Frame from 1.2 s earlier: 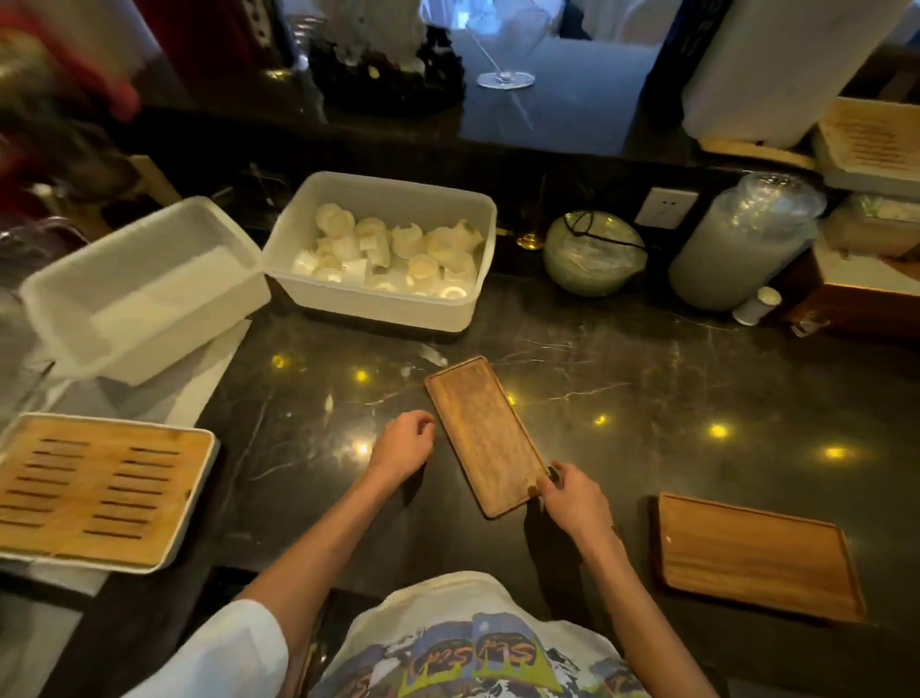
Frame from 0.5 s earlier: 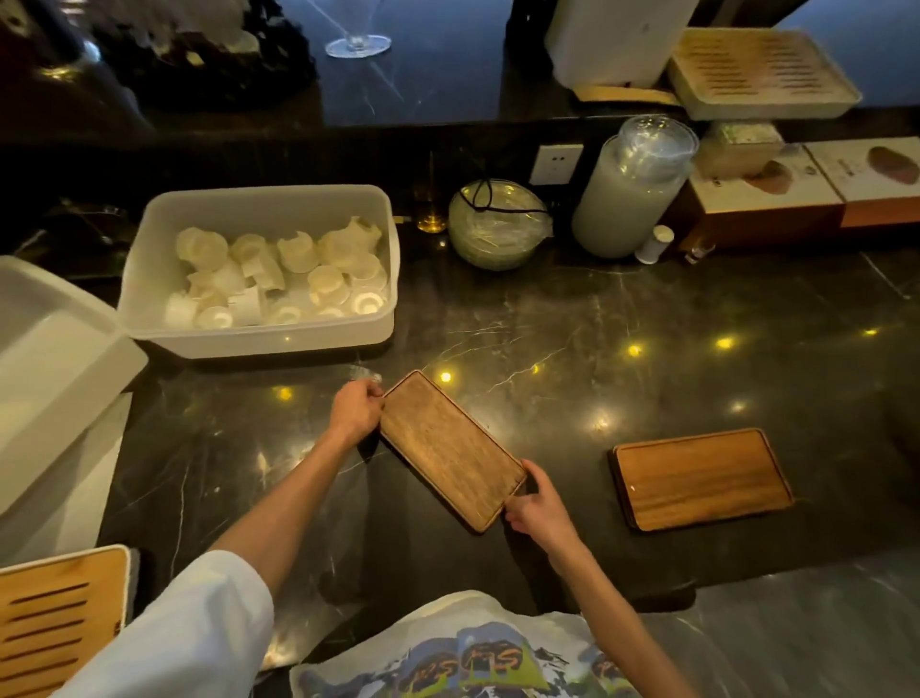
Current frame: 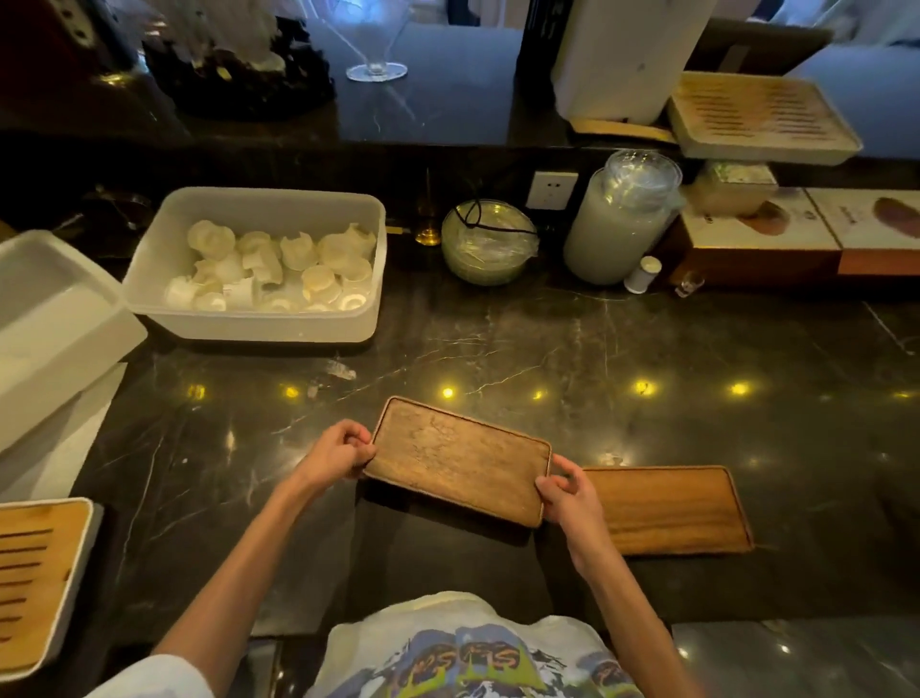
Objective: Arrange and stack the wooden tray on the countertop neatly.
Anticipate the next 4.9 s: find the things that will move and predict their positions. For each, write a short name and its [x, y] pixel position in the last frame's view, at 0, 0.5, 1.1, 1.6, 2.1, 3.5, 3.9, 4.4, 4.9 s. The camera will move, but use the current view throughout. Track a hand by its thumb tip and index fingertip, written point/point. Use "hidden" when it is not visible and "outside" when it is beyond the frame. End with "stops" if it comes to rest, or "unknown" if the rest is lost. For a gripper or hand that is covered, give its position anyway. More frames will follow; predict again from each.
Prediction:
rectangular wooden tray: [459, 461] [652, 504] [664, 505] [662, 507] [667, 508] [665, 467] [677, 464] [661, 470] [739, 449]
stack of wooden trays: [664, 509] hidden hidden hidden hidden [662, 483] [673, 480] [656, 487] hidden
left hand: [368, 452]/[370, 442] [562, 517]/[562, 506] [595, 524]/[586, 519] [589, 509]/[582, 496] [593, 496]/[585, 499] [630, 493]/[630, 454] [654, 489]/[645, 450] [615, 505]/[598, 468] [680, 425]/[649, 420]
right hand: [538, 479]/[550, 455] [736, 503]/[734, 479] [742, 496]/[736, 470] [743, 499]/[736, 471] [764, 483]/[724, 491] [686, 503]/[692, 463] [707, 497]/[701, 460] [714, 516]/[721, 478] [816, 472]/[781, 450]

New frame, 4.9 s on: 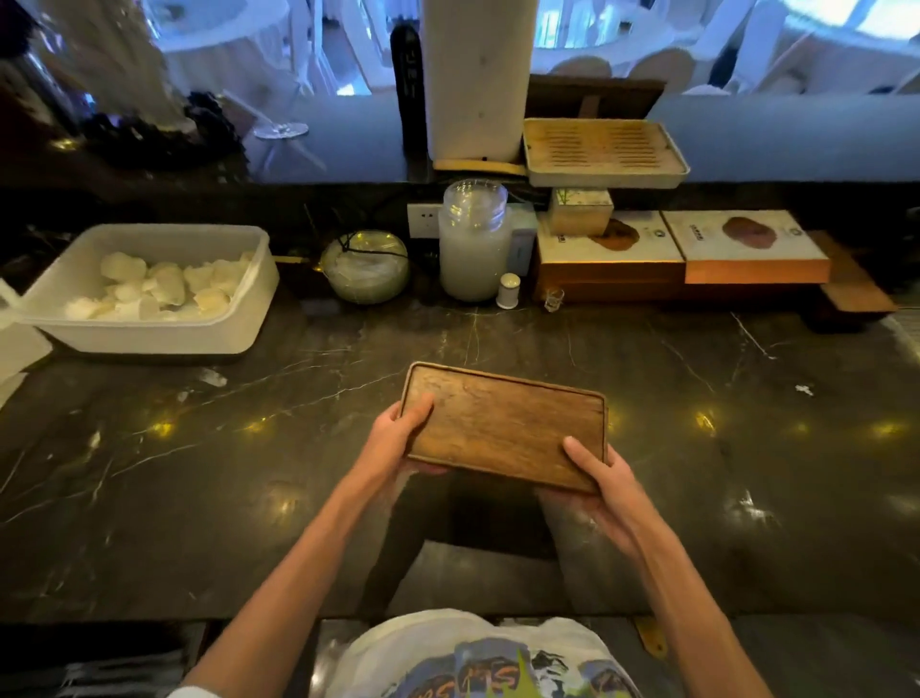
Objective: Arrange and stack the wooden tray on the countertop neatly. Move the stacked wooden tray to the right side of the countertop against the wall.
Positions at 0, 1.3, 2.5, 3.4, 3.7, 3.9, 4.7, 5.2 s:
rectangular wooden tray: [505, 426] outside outside [857, 258] [848, 251] [850, 250] stops
left hand: [428, 398]/[433, 403] outside outside [873, 281]/[833, 303] [849, 263]/[848, 269] [854, 262]/[849, 270] [862, 271]/[834, 290] [868, 267]/[836, 283]
right hand: [568, 445]/[563, 432] outside outside [877, 264]/[867, 256] [859, 251]/[845, 248] [863, 252]/[845, 250] [877, 267]/[850, 284] [880, 266]/[863, 278]

